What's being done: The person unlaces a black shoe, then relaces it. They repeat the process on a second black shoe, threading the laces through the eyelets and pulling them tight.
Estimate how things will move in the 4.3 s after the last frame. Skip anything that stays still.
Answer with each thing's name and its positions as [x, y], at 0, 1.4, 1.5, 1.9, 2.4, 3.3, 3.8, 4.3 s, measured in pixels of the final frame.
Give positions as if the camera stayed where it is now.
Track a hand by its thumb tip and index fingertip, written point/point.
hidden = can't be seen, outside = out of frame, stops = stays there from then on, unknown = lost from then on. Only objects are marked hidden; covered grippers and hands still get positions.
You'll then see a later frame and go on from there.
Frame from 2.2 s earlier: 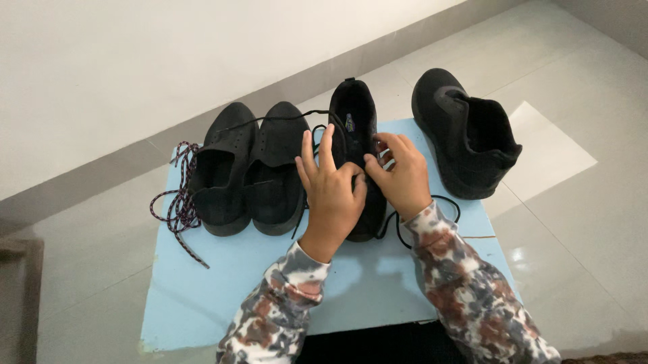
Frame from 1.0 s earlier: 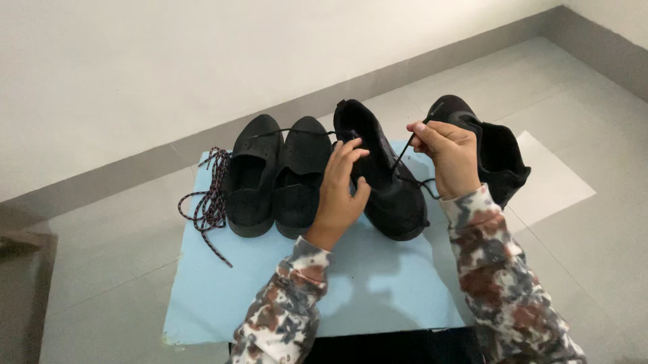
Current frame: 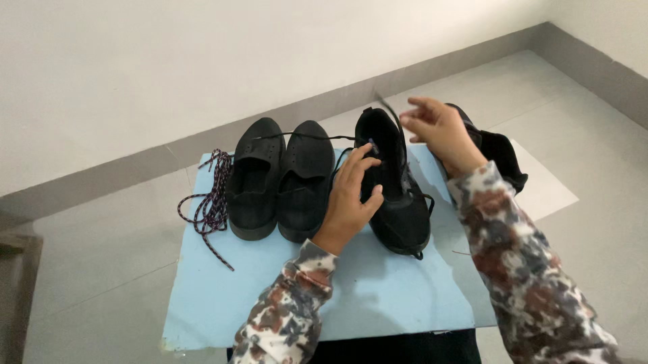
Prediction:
black sneaker: [391, 184] [391, 180] [391, 178] [384, 170] [379, 169] [383, 184] [385, 191] [387, 188]
black shoelace: [402, 142] [418, 216] [417, 220] [409, 221] [402, 222] [415, 214] [418, 221] [389, 156]
left hand: [379, 190]/[377, 162] [386, 188]/[382, 159] [384, 187]/[381, 155] [374, 195]/[359, 166] [385, 213]/[379, 202] [363, 153]/[358, 143] [367, 173]/[370, 152] [365, 175]/[368, 153]
right hand: [404, 121]/[405, 102] [419, 211]/[420, 196] [421, 219]/[419, 208] [412, 222]/[416, 201] [407, 220]/[411, 201] [390, 154]/[390, 144] [389, 169]/[375, 157] [392, 142]/[398, 144]

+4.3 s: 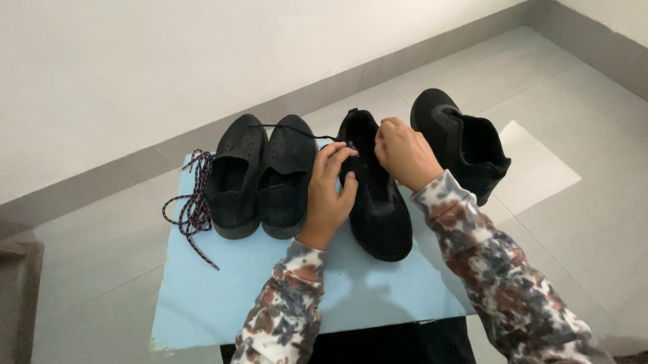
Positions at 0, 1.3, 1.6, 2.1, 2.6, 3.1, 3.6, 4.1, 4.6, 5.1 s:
black sneaker: [374, 186] [384, 183] [385, 182] [387, 179] [386, 180] [384, 179] stops
black shoelace: [377, 152] [376, 125] [386, 114] [388, 138] [406, 121] [457, 124] [529, 132] [554, 144] [560, 141] [560, 153]
left hand: [351, 173]/[353, 151] [365, 177]/[360, 159] [367, 177]/[359, 157] [379, 186]/[360, 154] [374, 181]/[359, 152] [368, 177]/[353, 145] [381, 182]/[357, 147] [379, 175]/[350, 145] [370, 178]/[352, 144] [365, 181]/[355, 144]
right hand: [379, 137]/[385, 139] [377, 134]/[375, 127] [386, 122]/[386, 119] [379, 143]/[395, 139] [408, 83]/[394, 87] [525, 37]/[504, 59] outside outside outside outside

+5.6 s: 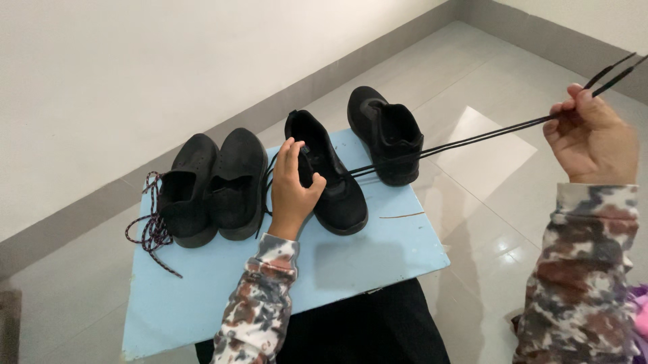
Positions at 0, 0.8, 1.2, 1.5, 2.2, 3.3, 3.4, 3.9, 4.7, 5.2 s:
black sneaker: [326, 174] [327, 173] [325, 173] [328, 169] [330, 167] [335, 178] [340, 176] [334, 175] [329, 168] [319, 187]
black shoelace: [486, 135] [486, 146] [466, 160] [368, 165] [353, 158] [351, 156] [349, 152] [354, 152] [441, 132] [449, 142]
left hand: [316, 176]/[301, 143] [313, 176]/[302, 144] [321, 174]/[312, 150] [322, 178]/[324, 168] [340, 184]/[339, 181] [337, 176]/[334, 173] [339, 176]/[338, 172] [333, 175]/[332, 172] [365, 166]/[354, 140] [331, 171]/[330, 166]
right hand: [589, 93]/[577, 94] [615, 111]/[609, 112] [526, 109]/[519, 108] [360, 155]/[357, 154] [353, 151]/[352, 146] [354, 153]/[351, 151] [354, 147]/[350, 147] [356, 146]/[351, 143] [492, 67]/[475, 73] [557, 113]/[546, 114]

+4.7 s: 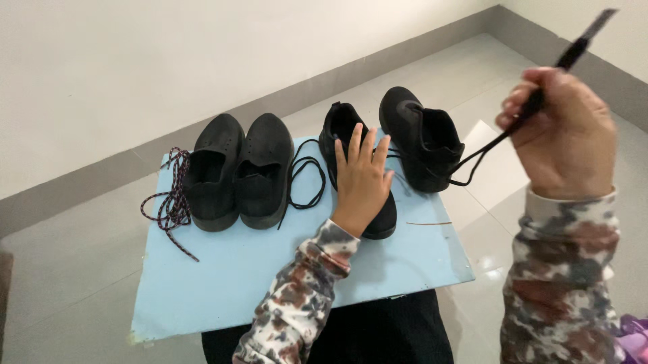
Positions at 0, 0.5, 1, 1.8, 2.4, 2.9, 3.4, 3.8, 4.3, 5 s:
black sneaker: [356, 170] [345, 188] [349, 181] [351, 174] [351, 178] stops
black shoelace: [486, 149] [482, 159] [490, 172] [492, 185] [388, 204] [383, 212] [385, 213] [277, 141] [344, 127] [356, 103]
left hand: [392, 172]/[385, 145] [358, 174]/[357, 168] [355, 186]/[355, 178] [359, 178]/[359, 172] [377, 160]/[383, 150] [368, 150]/[373, 145] [360, 156]/[362, 152] [178, 103]/[180, 99] [279, 142]/[278, 130] [345, 180]/[354, 167]
right hand: [555, 88]/[535, 92] [594, 144]/[583, 144] [607, 159]/[599, 160] [615, 136]/[603, 138] [385, 162]/[378, 166] [371, 177]/[362, 177] [370, 177]/[360, 177] [358, 182]/[352, 185] [360, 138]/[351, 143] [373, 117]/[363, 121]

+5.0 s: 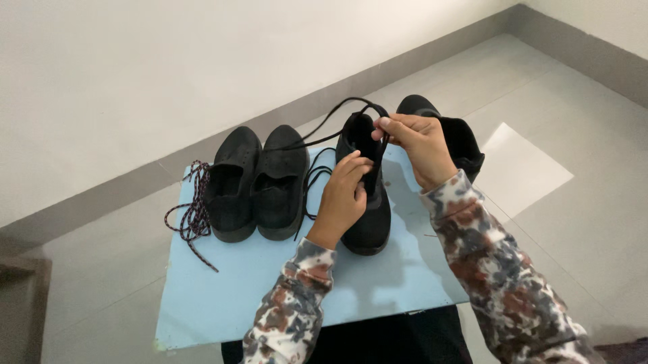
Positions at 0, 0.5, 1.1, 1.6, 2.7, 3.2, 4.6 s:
black sneaker: [367, 184] [369, 180] [372, 181] [371, 187] [367, 179] [369, 168] [376, 163]
black shoelace: [370, 105] [378, 111] [366, 122] [366, 109] [366, 85] [369, 80] [407, 102]
left hand: [360, 183]/[369, 170] [356, 198]/[361, 193] [369, 204]/[372, 198] [388, 223]/[348, 164] [383, 214]/[361, 169] [382, 210]/[359, 167] [372, 190]/[364, 168]
right hand: [388, 119]/[377, 123] [385, 131]/[376, 135] [371, 146]/[367, 142] [374, 129]/[367, 126] [375, 96]/[370, 102] [376, 93]/[370, 98] [427, 125]/[417, 139]

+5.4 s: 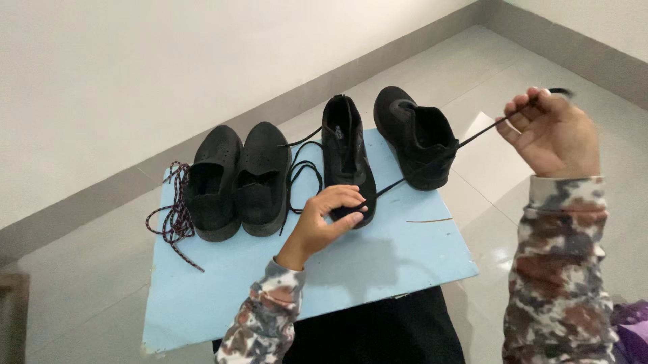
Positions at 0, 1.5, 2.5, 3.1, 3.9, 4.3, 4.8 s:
black sneaker: [347, 162] [339, 159] [342, 157] [344, 157] [336, 149] [338, 166] [339, 165]
black shoelace: [466, 142] [385, 209] [362, 164] [375, 207] [375, 213] [340, 223] [346, 226]
left hand: [360, 218]/[364, 209] [335, 168]/[324, 140] [336, 167]/[329, 137] [337, 166]/[327, 134] [358, 182]/[362, 170] [328, 171]/[333, 166] [324, 180]/[336, 157]
right hand: [543, 95]/[535, 96] [369, 166]/[370, 157] [353, 171]/[360, 160] [376, 152]/[373, 146] [379, 152]/[366, 147] [366, 167]/[354, 164] [348, 176]/[344, 168]

